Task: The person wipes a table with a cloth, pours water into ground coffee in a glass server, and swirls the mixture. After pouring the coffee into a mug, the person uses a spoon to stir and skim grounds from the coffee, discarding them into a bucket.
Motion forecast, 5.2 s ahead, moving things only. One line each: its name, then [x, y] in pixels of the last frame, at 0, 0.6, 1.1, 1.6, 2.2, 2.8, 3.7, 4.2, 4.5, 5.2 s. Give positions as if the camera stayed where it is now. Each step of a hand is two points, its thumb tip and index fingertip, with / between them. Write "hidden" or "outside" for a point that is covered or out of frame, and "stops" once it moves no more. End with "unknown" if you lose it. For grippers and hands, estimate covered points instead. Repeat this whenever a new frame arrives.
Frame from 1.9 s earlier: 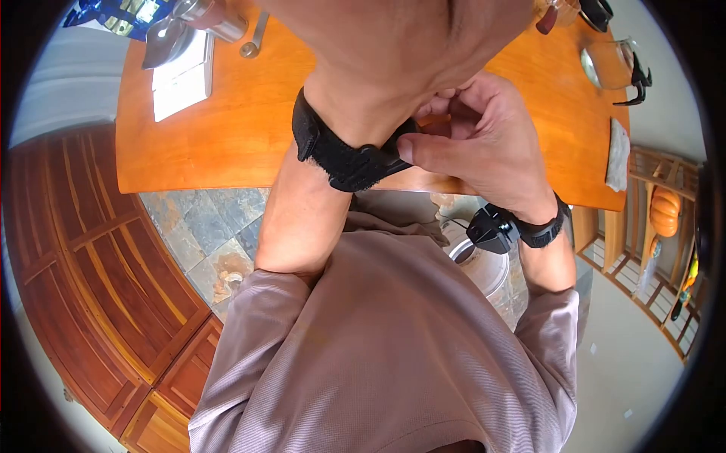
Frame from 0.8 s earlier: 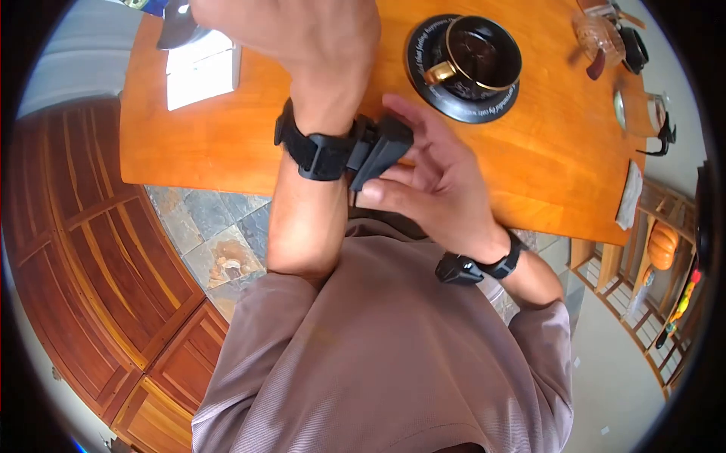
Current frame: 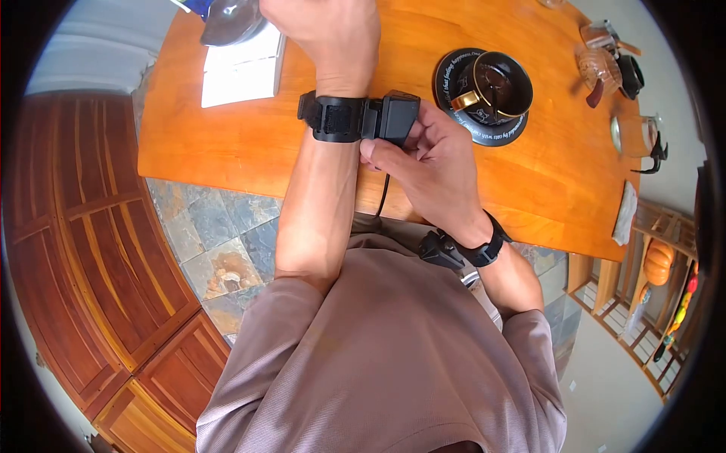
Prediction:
left hand: outside outside outside outside [450, 55]/[456, 42] [474, 117]/[469, 106] [428, 139]/[415, 137] [408, 99]/[400, 97] [406, 100]/[408, 97] outside
right hand: [367, 145]/[375, 120] [404, 154]/[408, 127] [423, 134]/[414, 117] [419, 137]/[411, 121] [406, 174]/[411, 149] [348, 236]/[363, 215] [362, 252]/[367, 247] [321, 283]/[322, 257] [301, 283]/[325, 263] [341, 234]/[363, 165]

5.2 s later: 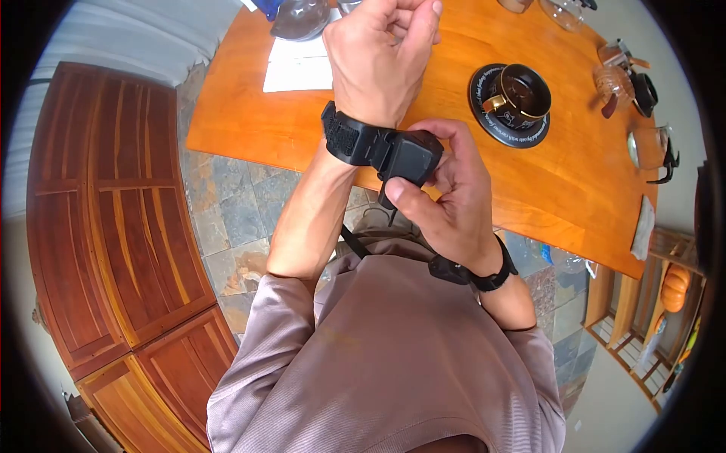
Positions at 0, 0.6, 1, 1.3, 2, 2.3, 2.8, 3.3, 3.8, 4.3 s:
gold spoon with black handle: [520, 100] [520, 100] [520, 100] [520, 100] [520, 100] [520, 100] [520, 100] [548, 82] [546, 90] [546, 89]
left hand: [433, 1]/[423, 6] outside/[424, 9] outside [395, 6]/[410, 14] outside/[414, 10] outside [468, 76]/[468, 82] [495, 99]/[492, 116] stops
right hand: [388, 183]/[410, 132] [409, 150]/[413, 119] [527, 113]/[513, 106] [454, 171]/[460, 161] [385, 201]/[410, 182] [375, 204]/[402, 190] [522, 139]/[536, 126] [561, 71]/[552, 79] [572, 85]/[558, 85] [561, 91]/[557, 88]

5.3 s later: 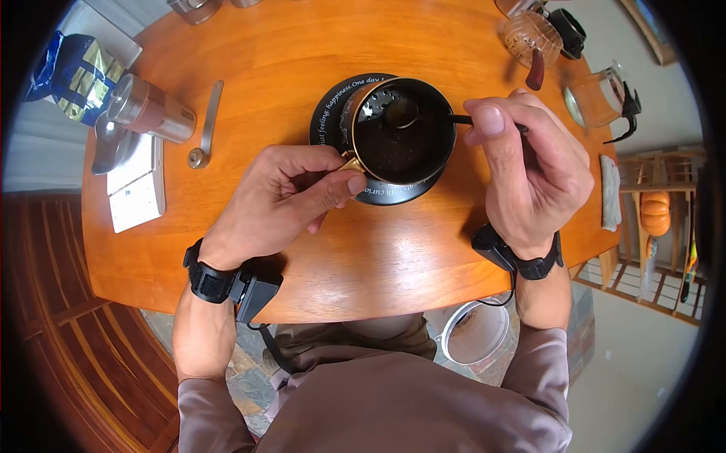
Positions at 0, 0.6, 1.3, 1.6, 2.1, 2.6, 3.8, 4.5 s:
gold spoon with black handle: [447, 118] [440, 107] [418, 120] [421, 139] [444, 102] [442, 105] [418, 133] [418, 125]
right hand: [479, 107]/[474, 104] [474, 100]/[473, 94] [439, 124]/[445, 107] [449, 127]/[451, 122] [488, 92]/[491, 93] [468, 102]/[471, 99] [456, 127]/[462, 122] [454, 139]/[454, 132]

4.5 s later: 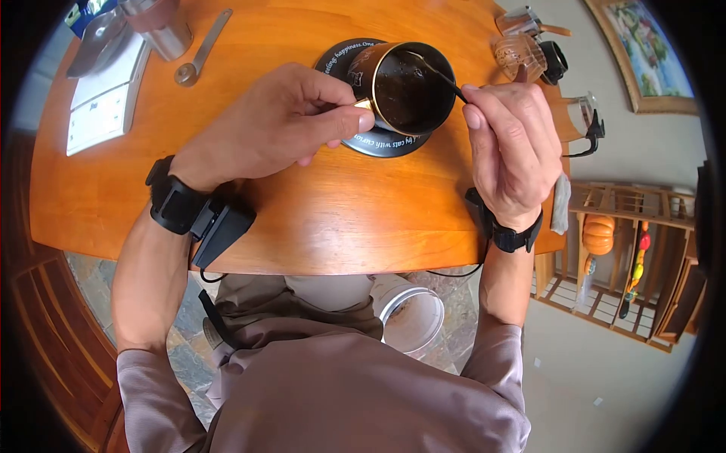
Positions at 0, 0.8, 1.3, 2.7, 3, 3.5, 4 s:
gold spoon with black handle: [444, 78] [436, 93] [430, 119] [428, 109] [429, 124] [459, 114] [468, 131]
right hand: [465, 100]/[473, 90] [449, 139]/[451, 118] [440, 169]/[439, 149] [431, 155]/[435, 134] [435, 170]/[440, 155] [472, 146]/[483, 137] [481, 166]/[496, 160]

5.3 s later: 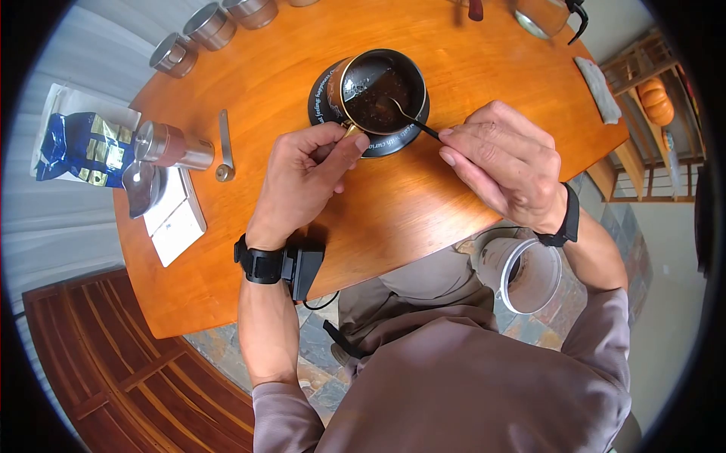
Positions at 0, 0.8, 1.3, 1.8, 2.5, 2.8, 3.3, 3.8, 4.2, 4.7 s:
gold spoon with black handle: [417, 123] [400, 128] [384, 128] [398, 104] [441, 86] [443, 88] [435, 93] [428, 96] [424, 102] [412, 108]
right hand: [451, 152]/[451, 137] [430, 157]/[431, 142] [420, 151]/[419, 139] [427, 104]/[417, 98] [468, 97]/[468, 88] [468, 105]/[468, 98] [460, 108]/[462, 99] [458, 103]/[454, 95] [457, 103]/[446, 97] [448, 105]/[434, 102]

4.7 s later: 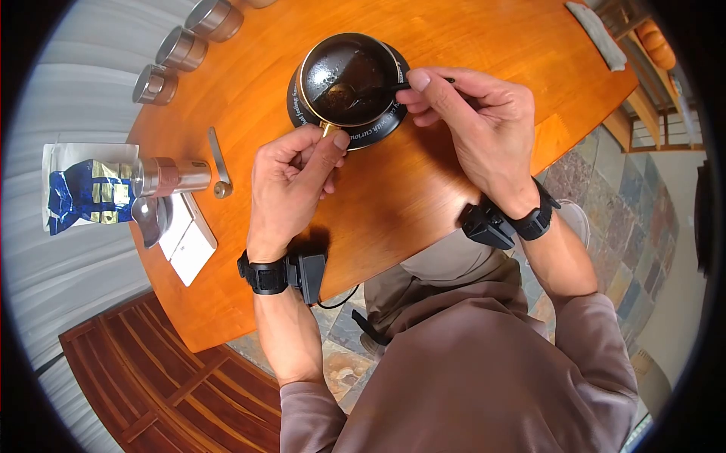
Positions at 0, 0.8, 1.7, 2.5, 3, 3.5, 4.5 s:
gold spoon with black handle: [383, 89] [375, 94] [374, 107] [388, 99] [382, 80] [370, 68] [615, 100]
left hand: [342, 136]/[344, 153] [345, 141]/[345, 160] [342, 146]/[341, 162] [337, 144]/[343, 151] [331, 139]/[337, 154] [330, 132]/[329, 159] [315, 115]/[332, 132]
right hand: [422, 78]/[409, 77] [401, 82]/[393, 78] [421, 123]/[415, 114] [440, 105]/[431, 93] [434, 47]/[418, 54] [405, 18]/[395, 37] [639, 131]/[623, 110]

